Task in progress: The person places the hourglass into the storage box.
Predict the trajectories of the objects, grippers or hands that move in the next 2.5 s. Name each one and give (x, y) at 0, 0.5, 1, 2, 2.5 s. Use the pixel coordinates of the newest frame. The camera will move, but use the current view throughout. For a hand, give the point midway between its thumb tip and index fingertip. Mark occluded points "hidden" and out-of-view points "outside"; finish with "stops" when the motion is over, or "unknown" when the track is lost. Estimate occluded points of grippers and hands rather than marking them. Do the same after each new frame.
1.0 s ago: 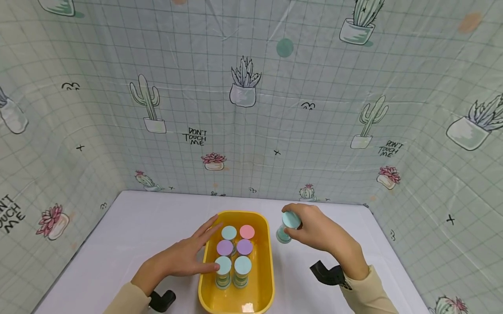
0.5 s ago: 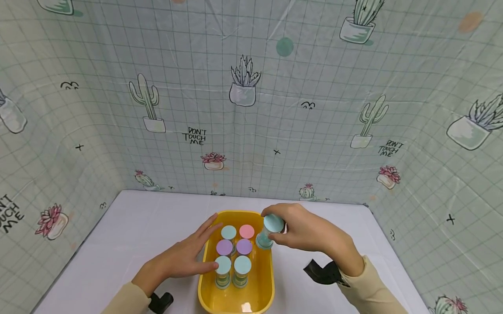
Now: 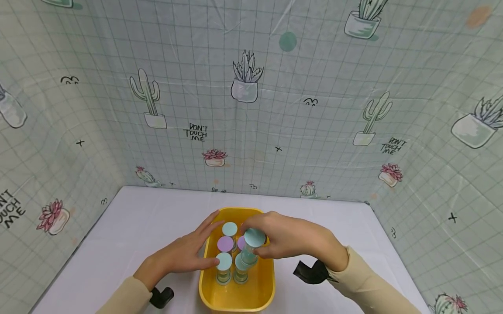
teal hourglass: (251, 246) (237, 271) (234, 282) (233, 291) (233, 291)
right hand: (251, 244) (237, 269) (234, 280) (235, 289) (235, 290)

